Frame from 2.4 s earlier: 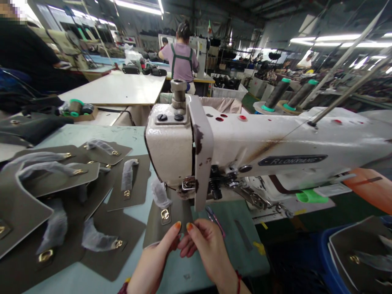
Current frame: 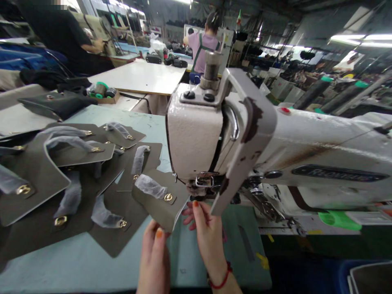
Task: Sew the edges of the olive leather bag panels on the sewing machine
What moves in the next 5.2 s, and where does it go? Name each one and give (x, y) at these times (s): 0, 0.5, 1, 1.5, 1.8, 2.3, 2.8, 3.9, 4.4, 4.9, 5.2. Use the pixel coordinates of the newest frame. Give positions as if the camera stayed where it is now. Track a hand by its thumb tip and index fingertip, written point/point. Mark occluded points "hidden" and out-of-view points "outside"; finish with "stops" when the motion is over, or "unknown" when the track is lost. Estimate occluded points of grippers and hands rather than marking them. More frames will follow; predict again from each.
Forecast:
olive leather bag panel with wrapped handle: (159, 196) (158, 199) (147, 209) (156, 207) (157, 206) (151, 199) (151, 199) (153, 212) stops
left hand: (160, 225)/(162, 213) (169, 210)/(182, 183) (178, 209)/(181, 185) (173, 203)/(179, 184) (165, 220)/(168, 195) (193, 206)/(175, 220) (187, 205)/(173, 218) (179, 230)/(180, 243) (184, 228)/(185, 224) (183, 225)/(182, 233) (185, 227)/(186, 234)
right hand: (195, 201)/(187, 213) (186, 196)/(190, 216) (192, 195)/(188, 210) (193, 216)/(182, 222) (193, 212)/(185, 220) (192, 220)/(182, 226) (190, 218)/(186, 225) (188, 219)/(192, 230) (188, 221)/(192, 231) (201, 220)/(200, 217) (196, 221)/(190, 236)

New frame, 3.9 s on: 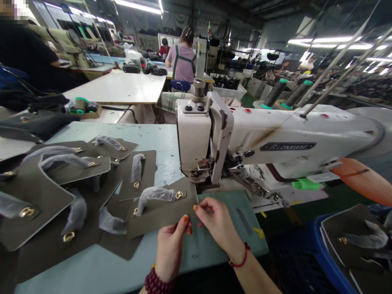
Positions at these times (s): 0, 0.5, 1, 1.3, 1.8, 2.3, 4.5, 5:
olive leather bag panel with wrapped handle: (162, 207) (163, 208) (163, 208) (163, 208) (162, 208) (164, 206) (151, 190) (159, 191)
left hand: (187, 218)/(189, 230) (192, 214)/(191, 213) (190, 213)/(190, 221) (192, 214)/(194, 221) (190, 212)/(193, 216) (164, 235)/(164, 216) unknown
right hand: (194, 206)/(198, 215) (194, 207)/(198, 215) (205, 204)/(203, 204) (200, 206)/(197, 221) (195, 209)/(196, 219) (198, 205)/(204, 219) (193, 186)/(189, 206) (193, 186)/(188, 202)

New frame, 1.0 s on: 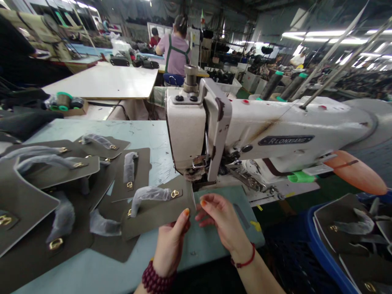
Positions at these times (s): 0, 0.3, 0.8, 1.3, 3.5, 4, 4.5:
olive leather bag panel with wrapped handle: (158, 207) (158, 208) (157, 208) (159, 206) (144, 190) (153, 191) (141, 189)
left hand: (187, 212)/(187, 219) (188, 213)/(191, 219) (187, 210)/(190, 214) (160, 236)/(160, 216) unknown
right hand: (202, 202)/(200, 201) (197, 205)/(194, 219) (192, 207)/(193, 217) (195, 203)/(201, 217) (189, 184)/(185, 204) (189, 184)/(185, 201) (189, 184)/(186, 198)

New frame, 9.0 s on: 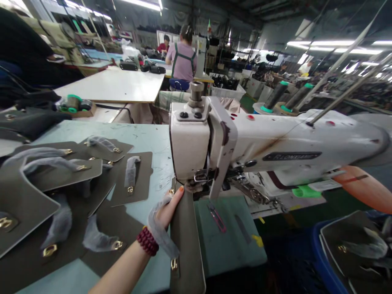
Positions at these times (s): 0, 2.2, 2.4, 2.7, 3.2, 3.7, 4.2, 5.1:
olive leather bag panel with wrapped handle: (185, 241) (171, 185) (171, 185) (171, 185) (171, 185) hidden hidden hidden
olive leather bag panel with wrapped handle: hidden (103, 270) outside outside (159, 250) (162, 190) (164, 188) (165, 190)
left hand: (182, 186)/(186, 186) outside unknown

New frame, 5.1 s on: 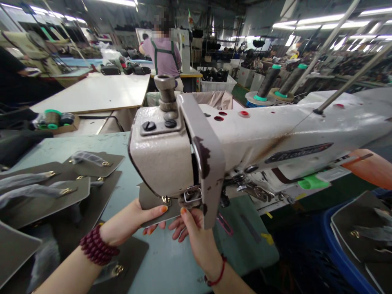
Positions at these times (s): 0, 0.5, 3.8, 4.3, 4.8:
olive leather bag panel with wrapped handle: hidden hidden (79, 190) (128, 129) hidden
olive leather bag panel with wrapped handle: (160, 204) (160, 203) (159, 235) (159, 235) (161, 231)
pink thread snips: (225, 225) (225, 225) (176, 207) (237, 234) (232, 228)
left hand: (169, 207)/(162, 225) (168, 204)/(163, 212) (86, 197)/(95, 195) (136, 141)/(139, 145) (152, 272)/(153, 242)
right hand: (184, 206)/(175, 223) (181, 201)/(168, 220) (178, 210)/(182, 210) (231, 233)/(225, 229) (205, 216)/(199, 224)

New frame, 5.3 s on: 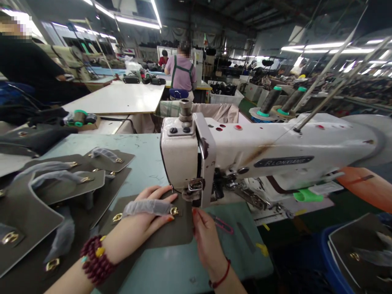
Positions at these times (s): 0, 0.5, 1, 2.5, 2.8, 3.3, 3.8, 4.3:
olive leather bag panel with wrapped handle: (150, 220) (155, 226) (142, 225) (144, 221) (143, 221) (144, 220) (141, 222) (140, 223)
left hand: (169, 216)/(176, 199) (164, 206)/(172, 200) (173, 218)/(179, 201) (175, 215)/(176, 197) stops
right hand: (193, 210)/(184, 214) (186, 212)/(179, 212) (188, 217)/(180, 214) (190, 204)/(183, 214) (193, 212)/(185, 220) (192, 218)/(185, 228) (191, 216)/(180, 221) (189, 216)/(181, 223)

